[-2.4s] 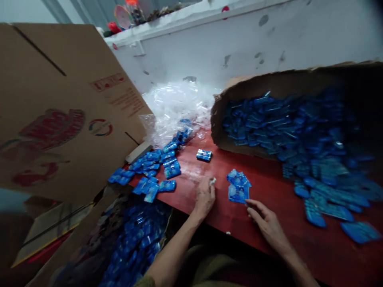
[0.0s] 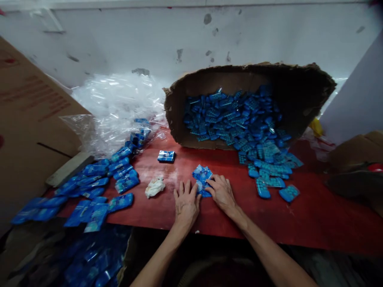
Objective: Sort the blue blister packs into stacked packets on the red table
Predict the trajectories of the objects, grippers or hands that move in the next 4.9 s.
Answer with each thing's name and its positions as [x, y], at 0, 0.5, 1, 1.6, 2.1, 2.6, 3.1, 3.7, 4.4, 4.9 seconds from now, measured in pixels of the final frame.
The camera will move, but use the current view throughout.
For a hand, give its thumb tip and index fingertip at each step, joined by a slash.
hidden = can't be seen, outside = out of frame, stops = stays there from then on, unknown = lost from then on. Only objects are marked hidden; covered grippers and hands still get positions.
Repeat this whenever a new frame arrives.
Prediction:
crumpled white cloth: [155, 187] [155, 187] [155, 187] [162, 194] stops
blue printed packet sleeve: [203, 190] [210, 193] [208, 194] [204, 194] [203, 191] [203, 191] [195, 192] [202, 196] [207, 201] [207, 205]
blue blister pack: [289, 193] [289, 193] [289, 193] [289, 193] [289, 193] [289, 193] [289, 193] [289, 193] [289, 193] [277, 194]
left hand: [199, 194]/[198, 184] [203, 203]/[200, 190] [172, 194]/[166, 181] [158, 193]/[160, 185] [184, 199]/[184, 190] [175, 192]/[171, 183] [197, 197]/[197, 193] [203, 198]/[203, 198] [208, 204]/[207, 207] [206, 206]/[207, 211]
right hand: [208, 188]/[206, 182] [212, 194]/[210, 188] [186, 189]/[187, 179] [162, 193]/[159, 195] [209, 188]/[208, 185] [207, 188]/[205, 185] [203, 193]/[198, 189] [206, 196]/[207, 201] [236, 192]/[232, 194] [270, 194]/[270, 184]

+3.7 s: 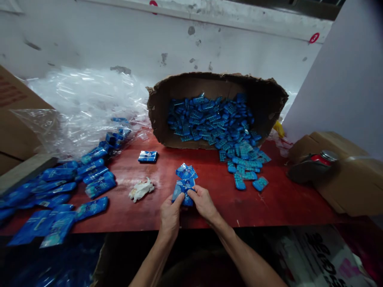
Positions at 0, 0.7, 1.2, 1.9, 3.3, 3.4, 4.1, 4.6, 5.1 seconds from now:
blue printed packet sleeve: [183, 192] [187, 196] [188, 200] [186, 201] [186, 204] [184, 204] [186, 206] [190, 213] [192, 211]
blue blister pack: [260, 183] [260, 183] [250, 185] [230, 190] [203, 207] [202, 208] [195, 211] [194, 221] [196, 217]
left hand: [184, 194]/[184, 194] [188, 198]/[188, 202] [187, 201]/[188, 206] [184, 202]/[184, 208] [186, 204]/[187, 203] [187, 204]/[189, 204] [187, 205]/[190, 207] [191, 213]/[199, 210] [194, 214]/[202, 214]
right hand: [188, 191]/[188, 197] [214, 185]/[211, 188] [244, 186]/[244, 178] [231, 192]/[230, 184] [202, 209]/[201, 199] unknown

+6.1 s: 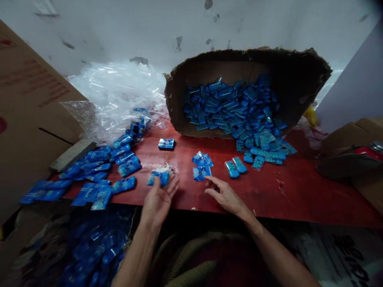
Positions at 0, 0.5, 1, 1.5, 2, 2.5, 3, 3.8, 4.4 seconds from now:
crumpled white cloth: [164, 170] [164, 170] [164, 170] [164, 170] [164, 170] [162, 170] [173, 173] [170, 177] [170, 177]
blue printed packet sleeve: [158, 179] [145, 168] stops
blue blister pack: [158, 179] [145, 168] stops
blue printed packet sleeve: [202, 173] [202, 173] [200, 174] [199, 174] [203, 171] [203, 171] [203, 171] [199, 175] [190, 173]
left hand: [160, 179]/[168, 177] [188, 179]/[188, 178] unknown
right hand: [207, 190]/[203, 178] [206, 172]/[204, 169] [204, 170]/[204, 168] [207, 173]/[206, 168] [207, 171]/[206, 165] [168, 173]/[162, 171] [184, 175]/[179, 176] [207, 172]/[204, 169] [200, 173]/[196, 171]

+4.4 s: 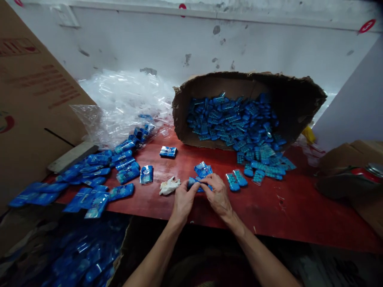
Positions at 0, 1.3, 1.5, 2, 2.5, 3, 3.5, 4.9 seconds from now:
blue printed packet sleeve: [196, 184] [204, 190] [206, 189] [210, 186] [210, 178] [215, 180] [215, 178] [216, 176]
left hand: [197, 184]/[196, 182] [200, 189]/[199, 194] [202, 190]/[202, 190] [204, 186]/[202, 192] [201, 182]/[200, 188] [203, 185]/[202, 190] [205, 185]/[204, 191] [202, 187]/[202, 193]
right hand: [202, 184]/[199, 182] [205, 186]/[204, 187] [205, 185]/[204, 185] [206, 181]/[205, 186] [225, 179]/[227, 177] [218, 182]/[219, 172] [212, 179]/[211, 175] [228, 188]/[228, 179]

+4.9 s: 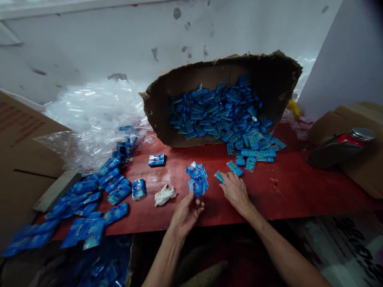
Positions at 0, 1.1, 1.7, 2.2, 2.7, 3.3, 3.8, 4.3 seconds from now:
blue blister pack: [220, 177] [218, 195] [208, 199] [206, 198] stops
left hand: [194, 191]/[195, 198] [197, 191]/[198, 195] [200, 191]/[202, 194] [200, 194]/[205, 193] [202, 195]/[209, 192] [204, 197]/[210, 193] [208, 196]/[212, 192] [207, 198]/[212, 193]
right hand: [222, 184]/[220, 175] [219, 201]/[210, 190] [210, 203]/[203, 191] [212, 198]/[207, 184] [211, 196]/[204, 183] [210, 204]/[207, 181] [213, 196]/[207, 183] [212, 198]/[208, 182]

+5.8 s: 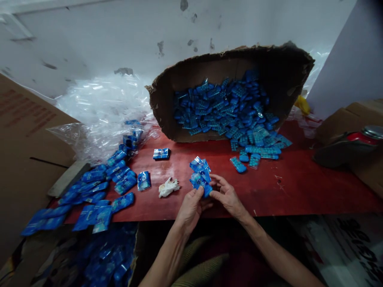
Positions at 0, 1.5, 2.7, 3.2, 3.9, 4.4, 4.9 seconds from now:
blue blister pack: [205, 189] [123, 187] stops
blue printed packet sleeve: [200, 184] [123, 187] stops
blue printed packet sleeve: hidden [199, 180] [199, 179] [194, 173] [197, 176] [198, 179] [199, 185]
left hand: [204, 188]/[209, 187] [192, 181]/[192, 180] [192, 179]/[193, 178] [195, 177]/[197, 180] [197, 180]/[198, 179] [198, 181]/[199, 185] [201, 182]/[202, 188]
right hand: [211, 193]/[211, 176] [202, 176]/[201, 170] [203, 171]/[202, 171] [198, 177]/[196, 170] [202, 180]/[203, 168] [200, 181]/[204, 187] [202, 184]/[204, 188]

